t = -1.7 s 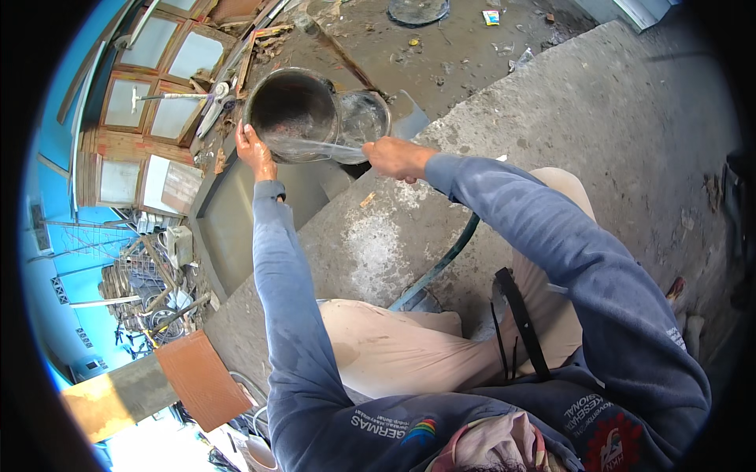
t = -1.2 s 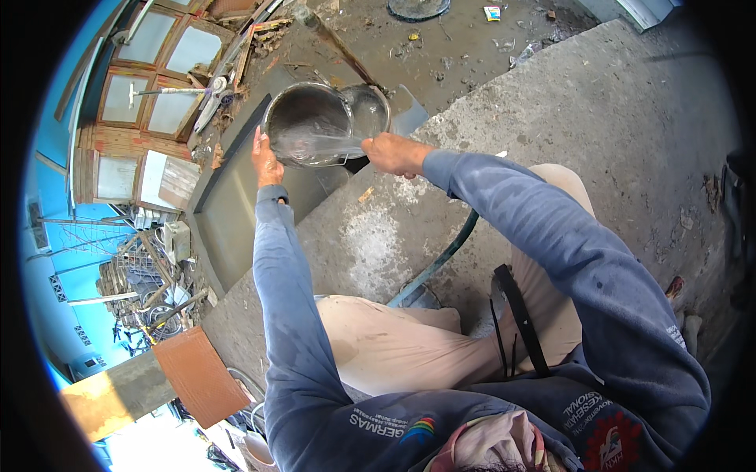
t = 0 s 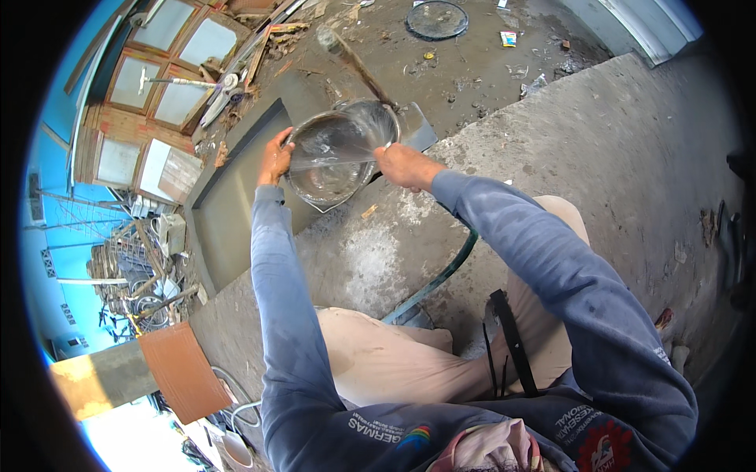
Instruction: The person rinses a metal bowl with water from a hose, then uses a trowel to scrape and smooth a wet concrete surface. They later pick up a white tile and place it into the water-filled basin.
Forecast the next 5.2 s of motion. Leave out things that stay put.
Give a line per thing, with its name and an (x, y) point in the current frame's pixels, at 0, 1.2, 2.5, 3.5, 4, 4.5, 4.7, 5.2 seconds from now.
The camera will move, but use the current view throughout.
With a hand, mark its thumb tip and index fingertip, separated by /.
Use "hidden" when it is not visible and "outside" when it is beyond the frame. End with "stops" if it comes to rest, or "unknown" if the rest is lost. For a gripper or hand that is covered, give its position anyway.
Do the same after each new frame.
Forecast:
black bucket: (330, 157) (333, 167) (338, 170) (355, 152) (359, 142) (356, 147) (354, 158) (346, 167)
green garden hose: (446, 273) (440, 279) (436, 278) (457, 262) (477, 234) (475, 230) (443, 270) (441, 271)
left hand: (293, 145)/(292, 128) (300, 176)/(288, 162) (298, 188)/(295, 185) (316, 162)/(307, 160) (315, 153)/(313, 151) (312, 156)/(310, 161) (315, 169)/(309, 165) (304, 163)/(302, 154)
right hand: (387, 159)/(391, 169) (378, 181)/(390, 194) (375, 174)/(387, 189) (386, 157)/(401, 177) (388, 146)/(402, 162) (383, 136)/(397, 154) (380, 154)/(395, 172) (387, 143)/(398, 163)

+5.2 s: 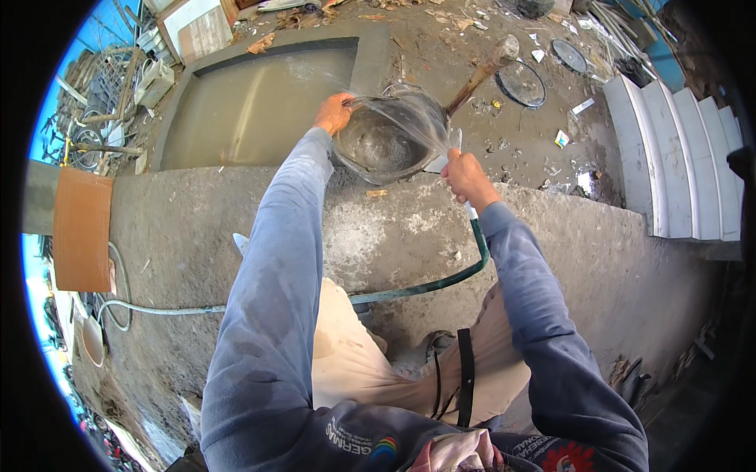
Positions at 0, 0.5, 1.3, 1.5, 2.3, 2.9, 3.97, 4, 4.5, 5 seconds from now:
black bucket: (382, 140) (387, 140) (386, 140) (390, 140) (381, 132) (391, 133) (368, 63) (369, 62) (364, 55) (347, 52)
green garden hose: (425, 287) (428, 287) (425, 286) (427, 285) (427, 296) (423, 296) (403, 297) stops
left hand: (350, 108)/(352, 100) (358, 102)/(363, 93) (360, 105)/(371, 96) (368, 110)/(381, 95) (430, 146)/(423, 144) (394, 167)/(408, 148) (344, 72)/(363, 41) (342, 68)/(364, 37) (325, 53)/(334, 20) (308, 55)/(294, 32)
right hand: (454, 152)/(447, 174) (451, 158)/(447, 175) (451, 152)/(447, 168) (458, 151)/(452, 168) (449, 183)/(450, 190) (427, 185)/(431, 210) (440, 154)/(437, 156) (441, 153)/(437, 155) (430, 159)/(426, 161) (433, 154)/(429, 159)

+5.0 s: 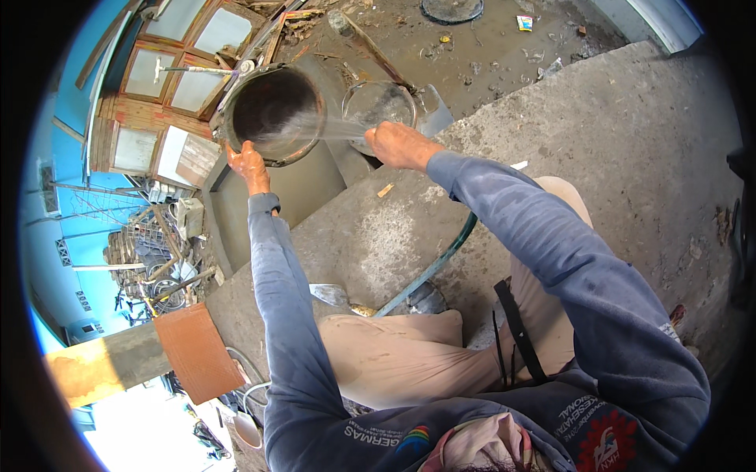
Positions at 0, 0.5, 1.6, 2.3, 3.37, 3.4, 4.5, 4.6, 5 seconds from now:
black bucket: (274, 116) (277, 116) (305, 129) (307, 131) (304, 110) (302, 110) (390, 391) (419, 417) outside
green garden hose: (435, 267) (435, 269) (439, 269) (441, 267) (434, 262) (435, 262) (400, 272) (400, 267) (438, 267)
left hand: (250, 142)/(231, 134) (253, 144)/(236, 131) (267, 143)/(266, 143) (274, 139)/(267, 132) (322, 131)/(337, 114) (319, 130)/(334, 112) (403, 418)/(399, 415) (440, 440)/(439, 438) outside
right hand: (375, 142)/(380, 146) (375, 138)/(379, 141) (386, 134)/(388, 134) (391, 131)/(395, 136) (381, 120)/(390, 131) (381, 118)/(390, 130) (408, 114)/(421, 123) (405, 113)/(417, 122) (415, 123)/(424, 120)

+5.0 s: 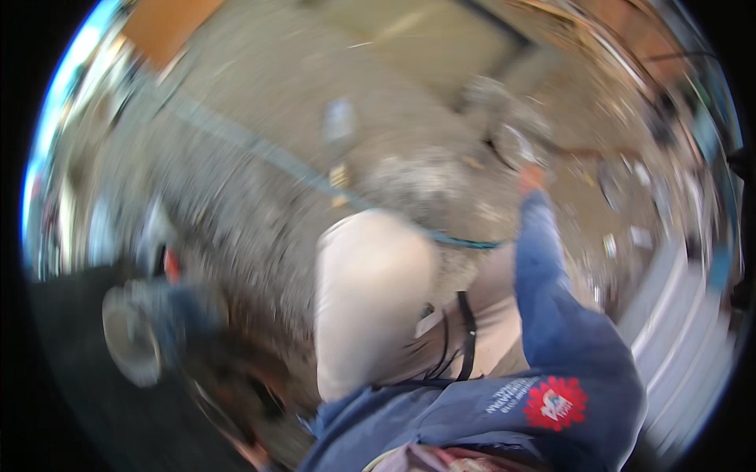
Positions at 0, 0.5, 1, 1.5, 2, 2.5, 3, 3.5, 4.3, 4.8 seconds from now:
black bucket: (242, 395) (248, 374) hidden hidden hidden hidden hidden hidden hidden hidden
green garden hose: (390, 221) (393, 221) (411, 222) (420, 217) (418, 216) (419, 213) (422, 211) (426, 209) stops
wooden-handled trowel: (339, 144) (339, 144) (338, 138) (470, 145) (465, 145) (462, 164) (465, 141) (489, 112) (495, 118) (493, 112)
left hand: (233, 407)/(220, 405) (209, 343)/(191, 342) (342, 173)/(330, 160) (475, 146)/(472, 155) (470, 140)/(466, 147) (477, 138)/(477, 152) (471, 134)/(469, 140) (482, 130)/(482, 141) (486, 125)/(483, 133) (485, 120)/(481, 133)
right hand: (519, 164)/(521, 170) (499, 160)/(496, 167) (467, 180)/(470, 181) (474, 167)/(476, 173) (477, 166)/(480, 173) (473, 167)/(476, 169) (470, 166)/(480, 154) (471, 163)/(486, 151) (487, 161)/(494, 165) (489, 160)/(495, 162)

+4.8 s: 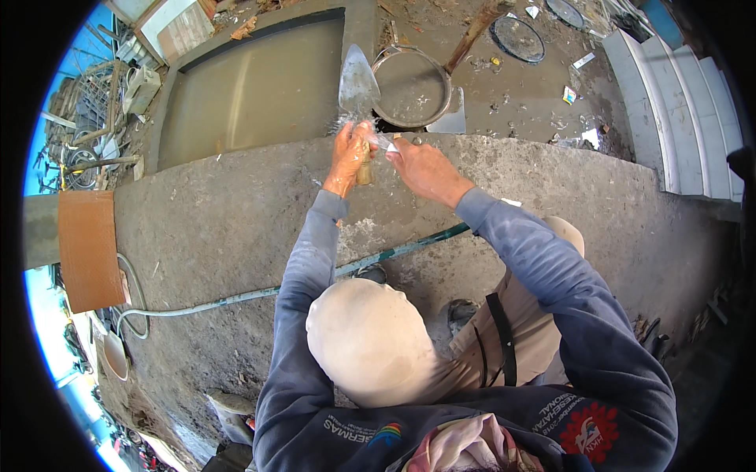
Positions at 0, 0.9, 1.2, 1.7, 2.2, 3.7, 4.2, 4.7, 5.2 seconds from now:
wooden-handled trowel: (359, 106) (355, 114) (354, 114) (351, 114) (344, 110) (338, 129) (343, 124) (346, 137) (351, 127)
left hand: (360, 119)/(370, 131) (341, 106)/(358, 112) (347, 107)/(356, 113) (342, 107)/(348, 115) (336, 103)/(340, 111) (316, 103)/(327, 112) (339, 105)/(339, 105) (319, 81)/(325, 93) (348, 96)/(344, 99)
right hand: (392, 157)/(402, 150) (371, 103)/(374, 106) (368, 107)/(376, 110) (364, 106)/(368, 110) (365, 92)/(367, 95) (349, 102)/(352, 108) (351, 94)/(358, 103) (348, 112)/(353, 113) (357, 101)/(362, 105)

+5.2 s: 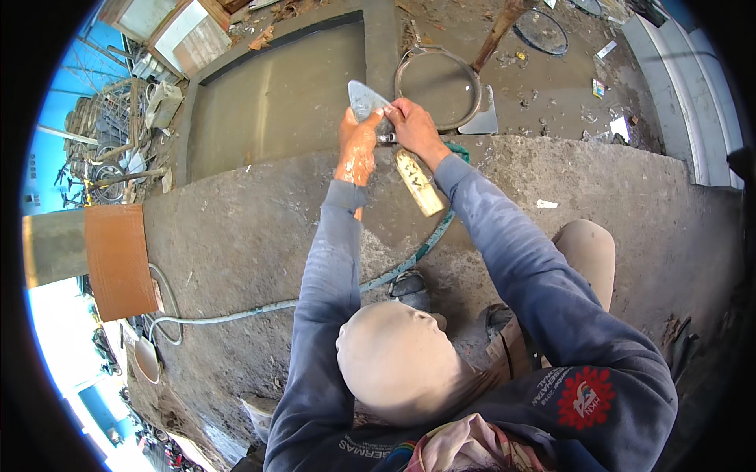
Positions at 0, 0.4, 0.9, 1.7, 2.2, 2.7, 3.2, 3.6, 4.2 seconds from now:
wooden-handled trowel: (383, 135) (377, 135) (363, 137) (352, 131) (354, 120) (344, 124) (341, 123) (344, 124) (356, 129)
left hand: (377, 103)/(373, 106) (369, 106)/(381, 115) (338, 114)/(343, 114) (350, 121)/(360, 123) (351, 120)/(356, 120) (337, 123)/(344, 124) (335, 125)/(338, 125) (336, 120)/(338, 123) (354, 111)/(362, 124)
right hand: (387, 108)/(392, 112) (377, 107)/(383, 114) (379, 129)/(389, 136) (371, 145)/(388, 138) (364, 130)/(381, 127) (358, 143)/(368, 133) (373, 118)/(388, 126) (374, 117)/(388, 122) (369, 116)/(378, 117)

